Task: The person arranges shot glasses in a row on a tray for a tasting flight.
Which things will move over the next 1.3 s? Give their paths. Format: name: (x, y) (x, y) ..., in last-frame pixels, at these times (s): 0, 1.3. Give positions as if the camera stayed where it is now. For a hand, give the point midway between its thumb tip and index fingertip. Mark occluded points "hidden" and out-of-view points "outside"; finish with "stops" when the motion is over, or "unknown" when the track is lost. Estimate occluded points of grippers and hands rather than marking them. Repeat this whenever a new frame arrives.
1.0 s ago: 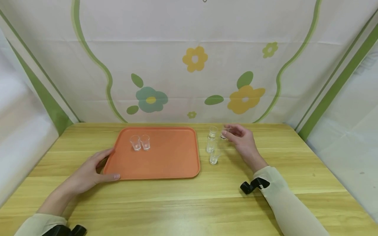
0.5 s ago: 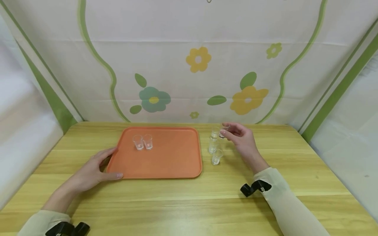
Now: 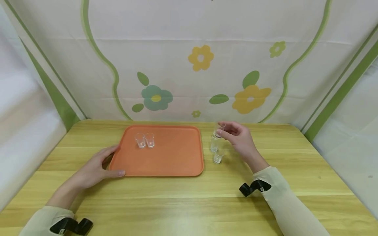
clear shot glass: (219, 130) (185, 132)
right hand: (218, 128) (181, 130)

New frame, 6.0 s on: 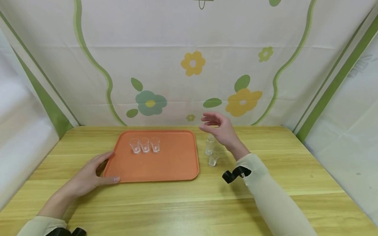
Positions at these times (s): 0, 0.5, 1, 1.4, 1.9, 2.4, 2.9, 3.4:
right hand: (201, 120) (211, 124) (210, 130) (210, 133) (210, 135) (211, 132) (210, 130) (206, 130)

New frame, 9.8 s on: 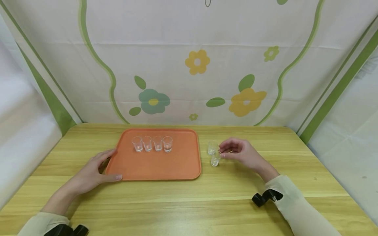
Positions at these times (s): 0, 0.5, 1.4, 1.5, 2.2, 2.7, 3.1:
clear shot glass: (216, 159) (216, 159) (212, 155) (211, 155) (202, 154) (191, 152) (187, 150)
right hand: (221, 153) (217, 159) (211, 156) (210, 155) (200, 153) (188, 151) (184, 149)

